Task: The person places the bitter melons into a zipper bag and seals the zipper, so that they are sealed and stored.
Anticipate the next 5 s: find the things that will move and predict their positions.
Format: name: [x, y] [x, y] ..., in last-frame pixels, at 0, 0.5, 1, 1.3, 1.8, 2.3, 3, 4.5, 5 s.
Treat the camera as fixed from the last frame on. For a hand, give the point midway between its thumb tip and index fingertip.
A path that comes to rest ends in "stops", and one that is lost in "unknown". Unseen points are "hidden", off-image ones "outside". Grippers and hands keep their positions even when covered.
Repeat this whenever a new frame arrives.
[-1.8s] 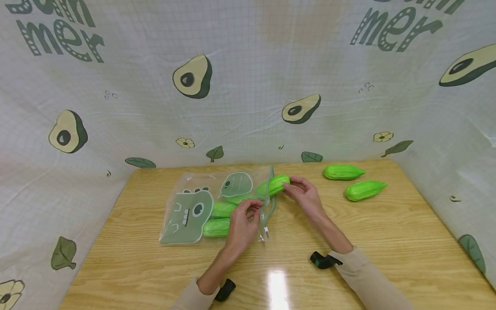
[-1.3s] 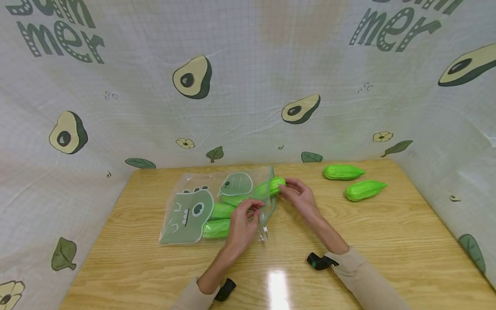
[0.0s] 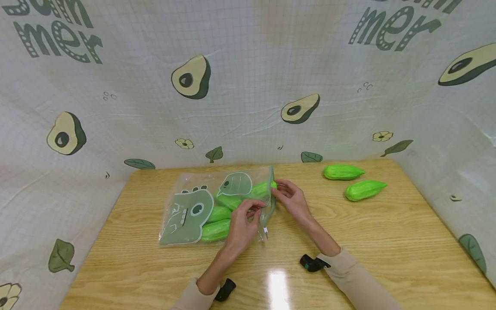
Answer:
green bitter melon: [260, 190] [257, 191] [254, 191] [253, 191] [251, 192] [247, 193] [242, 195] stops
right hand: [275, 187] [273, 190] [270, 189] [268, 189] [265, 190] [263, 192] [261, 194] [277, 195] [287, 193]

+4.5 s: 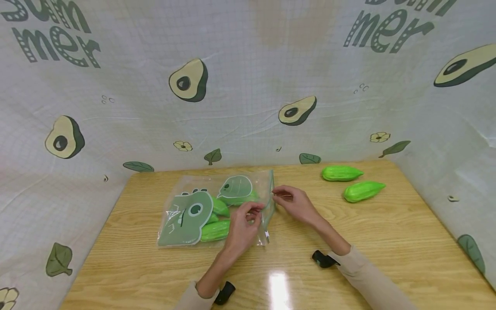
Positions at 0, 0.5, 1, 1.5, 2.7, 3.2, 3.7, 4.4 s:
right hand: [275, 197] [285, 195] [298, 191] [312, 188] [340, 189] [346, 193] [350, 196] [350, 197]

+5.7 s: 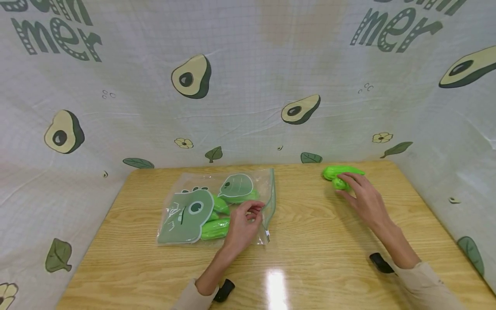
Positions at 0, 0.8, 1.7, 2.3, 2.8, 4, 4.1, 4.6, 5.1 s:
green bitter melon: [348, 183] [332, 180] [315, 179] [304, 178] [298, 177] [281, 180] [279, 181] [272, 183] [267, 185]
right hand: [342, 186] [335, 182] [325, 182] [318, 178] [313, 176] [295, 177] [294, 177] [287, 181] [282, 183]

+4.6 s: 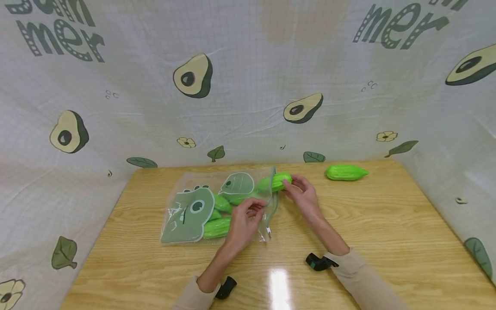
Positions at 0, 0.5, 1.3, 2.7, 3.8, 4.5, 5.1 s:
green bitter melon: [274, 183] [269, 184] [265, 185] [256, 187] [251, 189] [246, 189] [244, 189]
right hand: [289, 180] [284, 183] [280, 183] [272, 187] [267, 190] [264, 191] [263, 192]

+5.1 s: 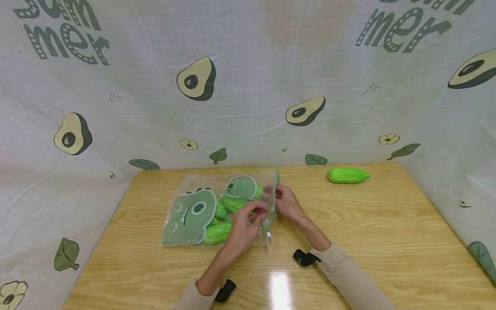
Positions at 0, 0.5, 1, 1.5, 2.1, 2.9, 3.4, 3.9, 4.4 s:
right hand: [265, 194] [271, 192] [278, 193] [285, 193] [297, 190] [309, 184] [318, 181] [326, 177] [331, 174]

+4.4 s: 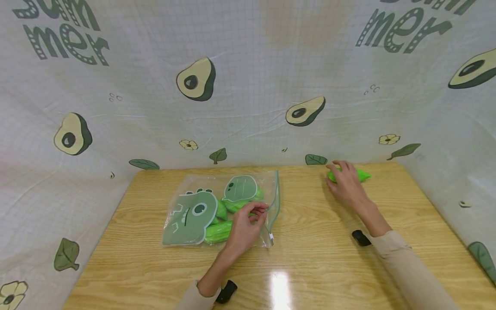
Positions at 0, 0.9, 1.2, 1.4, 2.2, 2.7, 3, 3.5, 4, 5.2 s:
green bitter melon: [349, 176] [348, 176] [347, 175] [347, 175] [345, 181] [342, 187] [341, 191] [334, 196] [325, 199] [306, 192]
right hand: [331, 174] [334, 178] [334, 177] [334, 178] [334, 178] [333, 179] [332, 180] [326, 183] [323, 183] [320, 178]

